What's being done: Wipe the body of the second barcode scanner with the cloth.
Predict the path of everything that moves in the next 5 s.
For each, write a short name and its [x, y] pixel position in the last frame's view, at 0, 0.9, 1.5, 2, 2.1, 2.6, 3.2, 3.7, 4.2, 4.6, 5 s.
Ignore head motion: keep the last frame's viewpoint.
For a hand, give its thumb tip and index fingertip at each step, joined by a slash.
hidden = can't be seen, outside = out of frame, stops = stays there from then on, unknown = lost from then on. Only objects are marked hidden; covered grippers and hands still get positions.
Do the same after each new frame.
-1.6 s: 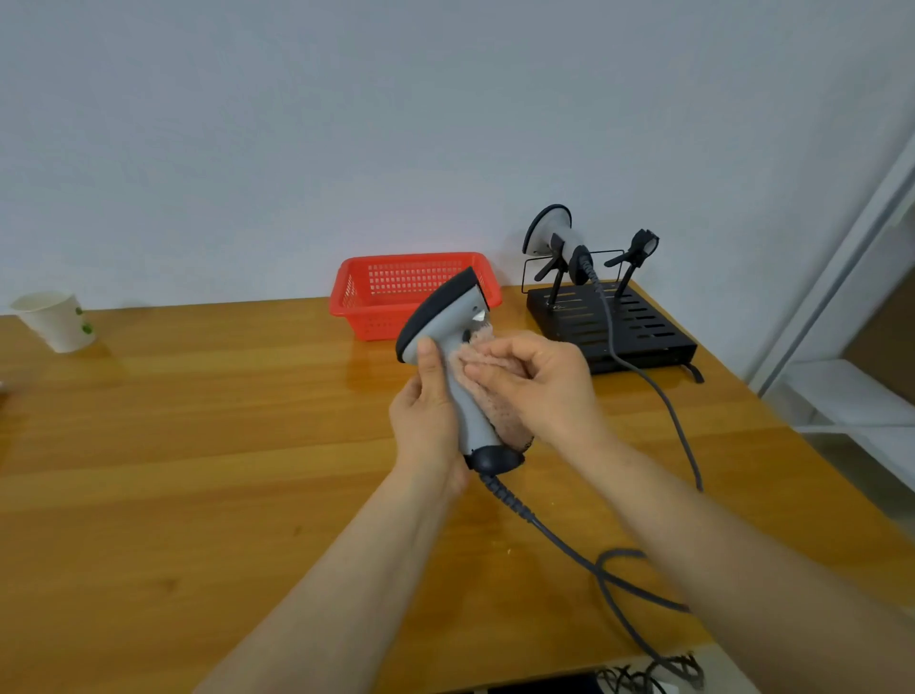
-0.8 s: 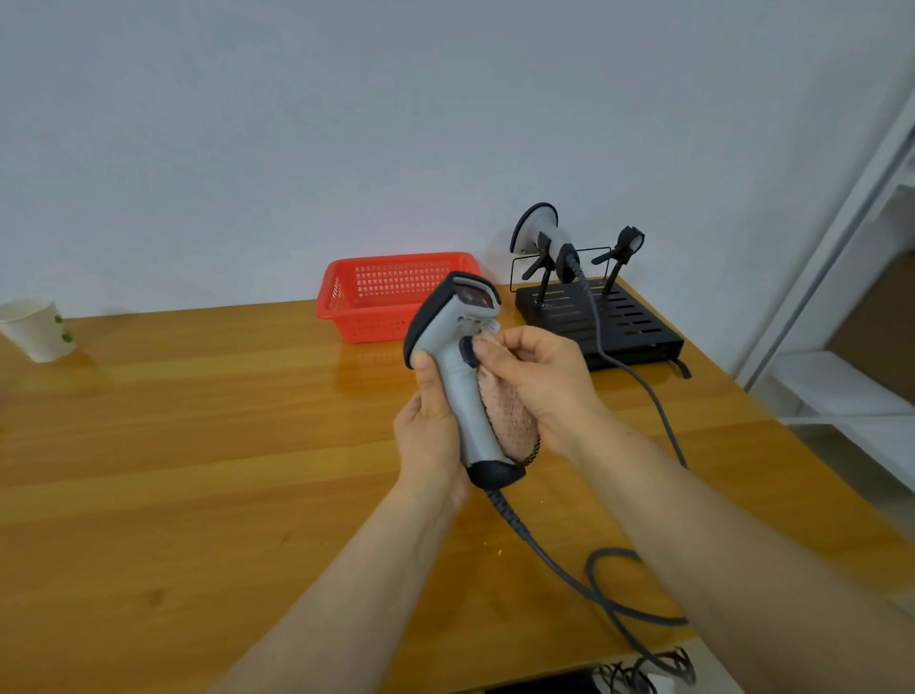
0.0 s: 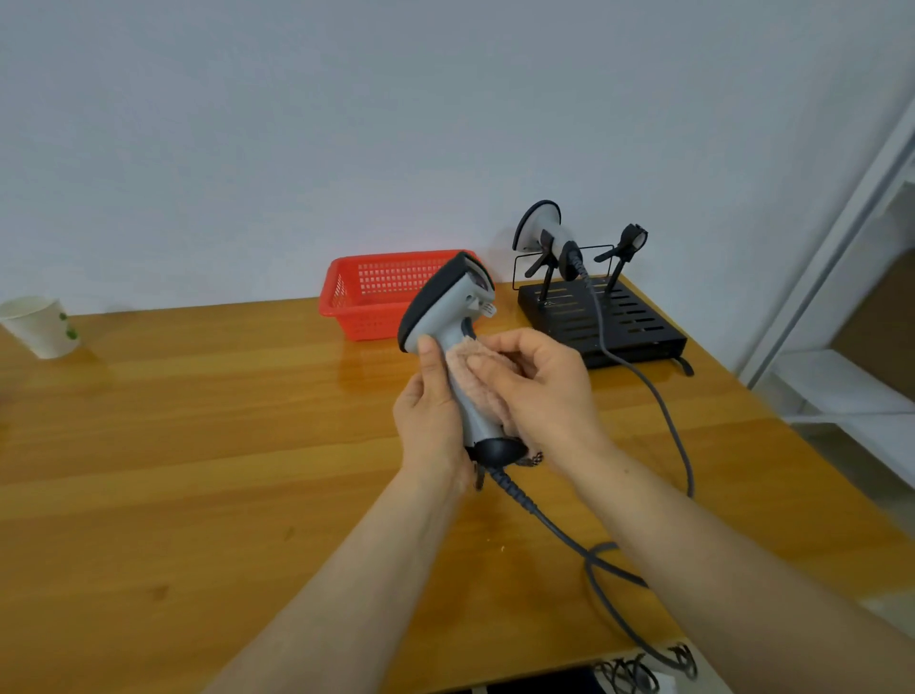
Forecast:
grey and black barcode scanner: [449, 343] [446, 328] [446, 329] [445, 332] [442, 336] [434, 348] [416, 350] [440, 377] [471, 384] stops
pink cloth with checkered trim: [483, 388] [523, 454] [573, 460] [503, 444] [482, 427] [514, 434] [525, 426] [533, 378] [550, 386] [503, 324] [507, 324]
left hand: [436, 334]/[474, 356] [415, 307]/[457, 328] [412, 307]/[455, 334] [425, 311]/[455, 333] [424, 313]/[455, 338] [414, 329]/[450, 348] [398, 339]/[428, 348] [421, 347]/[472, 371] [452, 351]/[498, 383] [443, 349]/[492, 385] [439, 346]/[489, 382]
right hand: [470, 354]/[474, 343] [469, 402]/[487, 403] [497, 411]/[504, 406] [443, 417]/[444, 408] [460, 431]/[449, 423] [503, 439]/[484, 433] [506, 419]/[492, 416] [502, 326]/[502, 319] [486, 295]/[487, 296] [504, 324]/[497, 320] [502, 316]/[503, 314]

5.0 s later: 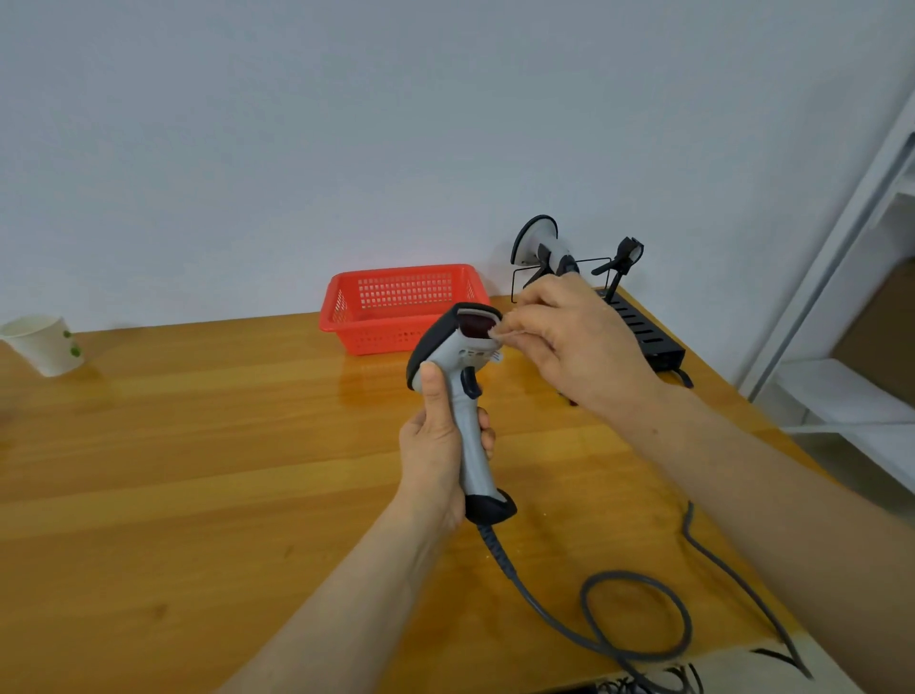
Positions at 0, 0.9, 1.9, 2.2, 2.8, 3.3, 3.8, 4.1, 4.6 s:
grey and black barcode scanner: [460, 399] [461, 397] [473, 400] [460, 401] [459, 399] [447, 407] stops
pink cloth with checkered trim: [502, 338] [552, 408] [533, 401] [515, 387] [537, 375] [569, 388] [535, 405] [544, 438] [544, 414]
left hand: [434, 361]/[486, 395] [443, 360]/[478, 397] [459, 362]/[491, 402] [443, 364]/[479, 407] [439, 357]/[479, 400] [426, 368]/[471, 411] [412, 364]/[462, 403] [409, 366]/[458, 403] [415, 366]/[467, 405]
right hand: [497, 331]/[498, 329] [495, 325]/[487, 329] [502, 302]/[500, 295] [481, 345]/[468, 317] [492, 332]/[483, 311] [542, 346]/[515, 324] [528, 362]/[521, 357] [537, 398]/[518, 384] [524, 342]/[528, 347]

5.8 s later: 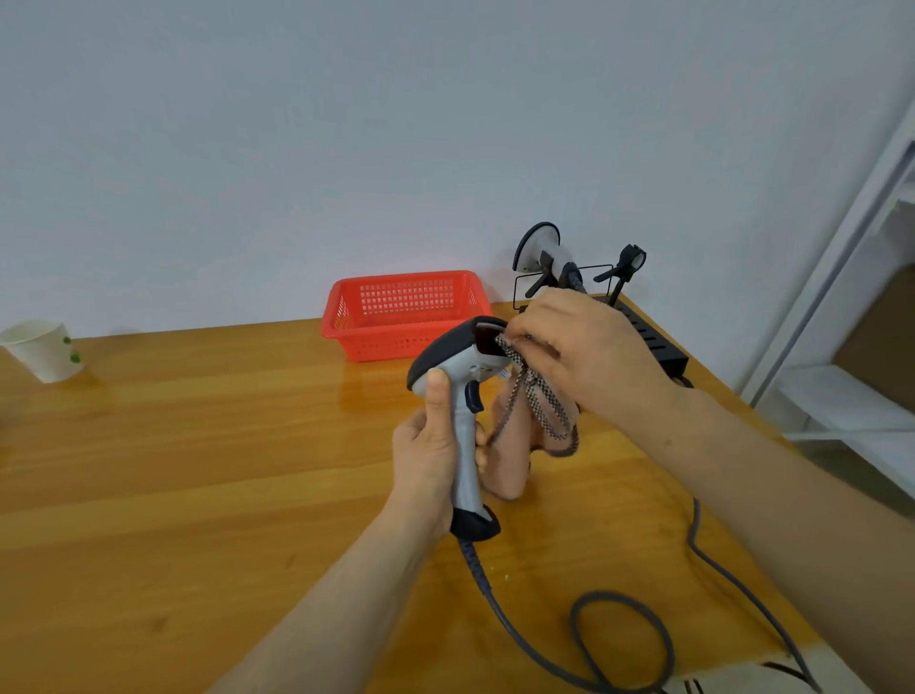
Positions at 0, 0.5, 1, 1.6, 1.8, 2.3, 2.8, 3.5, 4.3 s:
grey and black barcode scanner: [462, 415] [462, 413] [464, 413] [464, 418] [464, 417] [463, 421] [462, 421] [436, 417] [466, 417]
pink cloth with checkered trim: [523, 422] [526, 435] [514, 421] [509, 399] [514, 429] [529, 428] [512, 428] [556, 419] [508, 440]
left hand: [446, 369]/[480, 413] [449, 368]/[476, 407] [450, 369]/[468, 411] [450, 372]/[465, 424] [451, 373]/[476, 422] [451, 374]/[471, 415] [456, 381]/[462, 420] [404, 376]/[463, 412] [448, 373]/[484, 421]
right hand: [517, 346]/[513, 341] [523, 349]/[511, 354] [489, 341]/[480, 339] [488, 332]/[483, 327] [505, 347]/[497, 345] [513, 353]/[506, 356] [487, 345]/[484, 349] [559, 346]/[557, 360] [463, 346]/[458, 324]

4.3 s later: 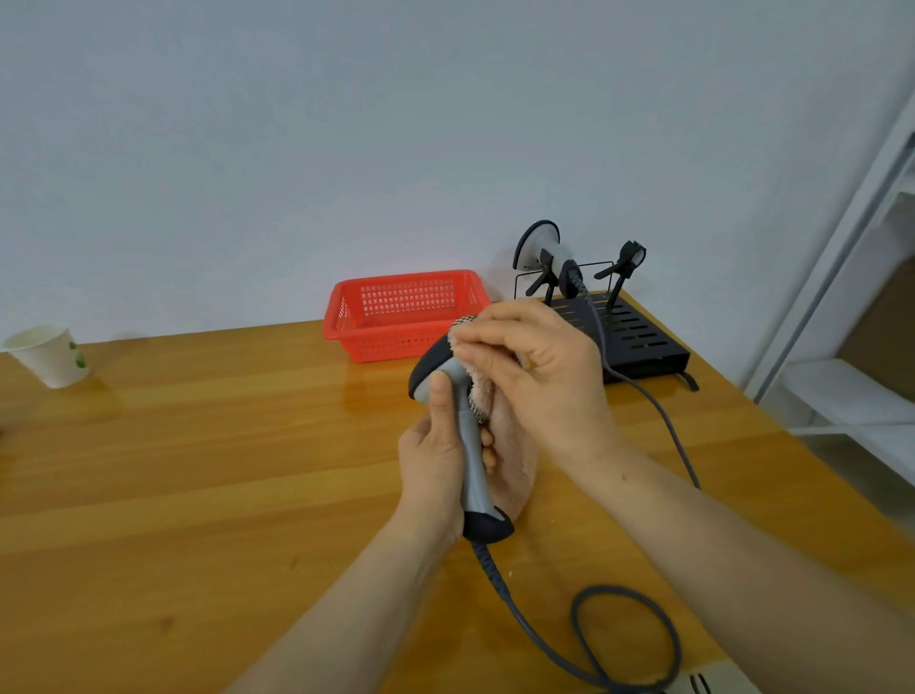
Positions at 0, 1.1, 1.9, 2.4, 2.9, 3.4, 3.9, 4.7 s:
pink cloth with checkered trim: [508, 436] [527, 447] [525, 428] [533, 425] [533, 437] [530, 435] [536, 445] [551, 444]
left hand: [447, 372]/[484, 419] [425, 349]/[497, 400] [424, 368]/[490, 415] [447, 370]/[499, 427] [449, 379]/[500, 440] [468, 371]/[504, 436] [454, 355]/[498, 418] [454, 364]/[509, 423]
right hand: [462, 344]/[456, 322] [520, 352]/[499, 319] [513, 341]/[509, 318] [510, 328]/[485, 301] [519, 362]/[492, 328] [502, 325]/[480, 308] [504, 341]/[482, 328] [520, 357]/[509, 340]

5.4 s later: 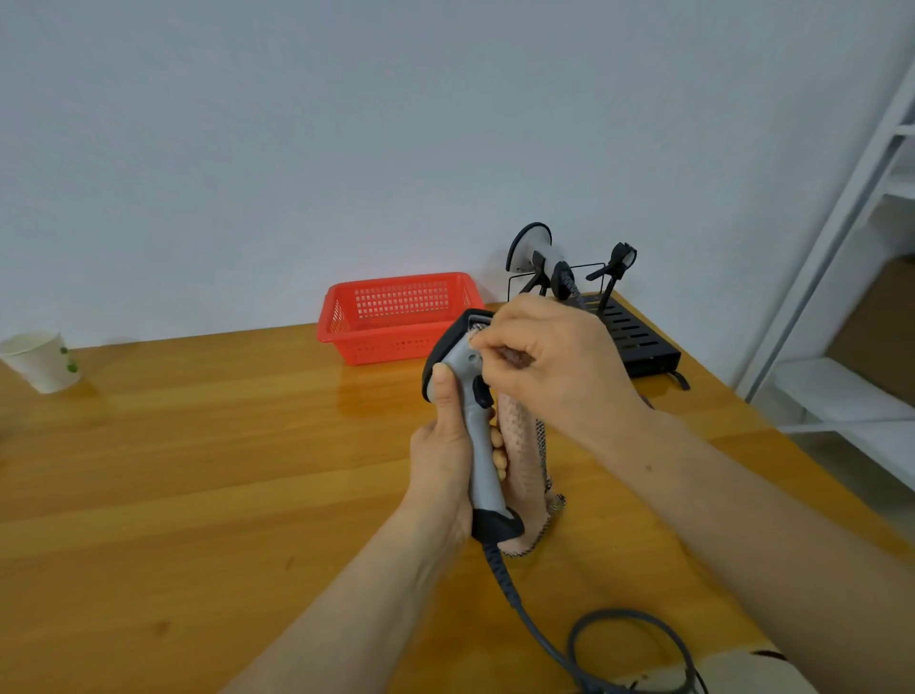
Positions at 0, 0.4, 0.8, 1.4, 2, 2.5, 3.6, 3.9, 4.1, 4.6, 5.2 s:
grey and black barcode scanner: [473, 414] [468, 411] [466, 400] [472, 401] [472, 401] [474, 401] [438, 359] [444, 357] [453, 356] [443, 362] [463, 353]
pink cloth with checkered trim: [522, 451] [522, 442] [533, 447] [533, 453] [483, 344] [540, 455] [501, 482] [514, 477] [521, 468] [515, 478] [498, 490]
left hand: [453, 362]/[500, 430] [441, 363]/[500, 425] [434, 353]/[498, 406] [443, 354]/[500, 402] [435, 356]/[489, 387] [424, 356]/[494, 386] [409, 320]/[459, 352] [414, 319]/[467, 358] [424, 319]/[470, 357] [413, 325]/[465, 363] [456, 321]/[485, 342]
right hand: [485, 353]/[472, 349] [511, 358]/[495, 349] [516, 359]/[516, 363] [511, 378]/[499, 371] [481, 382]/[472, 346] [522, 381]/[498, 372] [478, 426]/[471, 434] [480, 444]/[482, 441] [501, 412]/[503, 407] [487, 457]/[486, 445] [488, 393]/[497, 395]

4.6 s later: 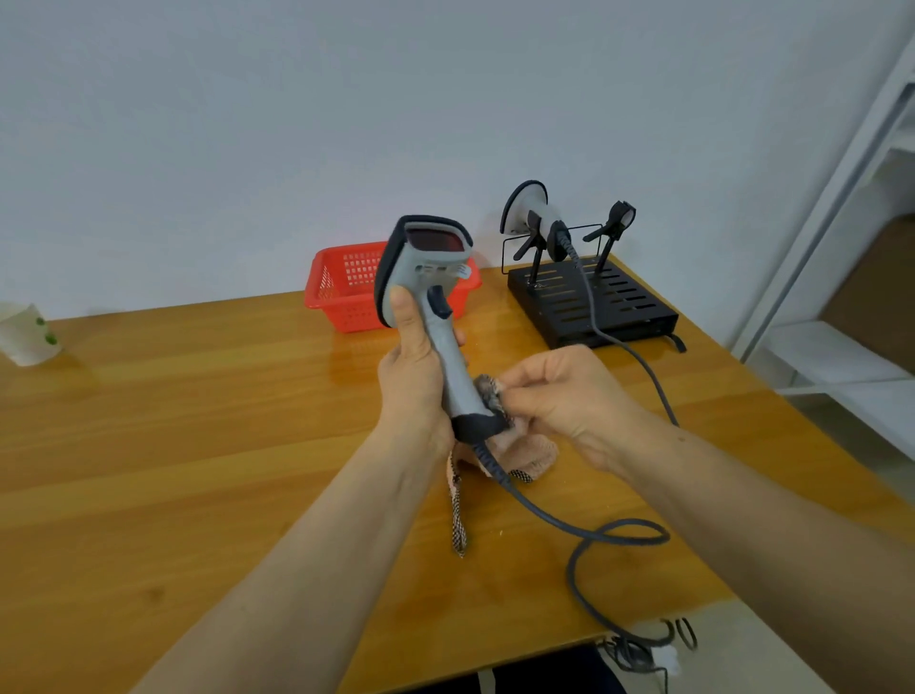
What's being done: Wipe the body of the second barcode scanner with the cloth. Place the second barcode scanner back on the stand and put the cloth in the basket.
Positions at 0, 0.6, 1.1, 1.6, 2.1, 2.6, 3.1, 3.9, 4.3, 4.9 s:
grey and black barcode scanner: [436, 322] [457, 313] [462, 318] [450, 316] [446, 322] [456, 325] [440, 299] [499, 263] [682, 143] [671, 159]
pink cloth with checkered trim: [512, 441] [495, 452] [511, 447] [511, 454] [506, 452] [515, 453] [501, 433] [518, 450] [518, 450] hidden
left hand: [403, 283]/[460, 323] [449, 278]/[481, 301] [452, 313]/[513, 311] [438, 310]/[488, 306] [469, 326]/[481, 324] [477, 341]/[481, 327] [462, 310]/[466, 307] [538, 272]/[514, 281] [609, 207]/[615, 217] [619, 227]/[615, 221]
right hand: [483, 419]/[482, 407] [484, 353]/[493, 355] [471, 327]/[475, 320] [456, 360]/[446, 336] [479, 354]/[477, 319] [477, 321]/[485, 325] [473, 347]/[478, 336] [548, 286]/[519, 340] [737, 135]/[698, 199] [680, 174]/[673, 195]

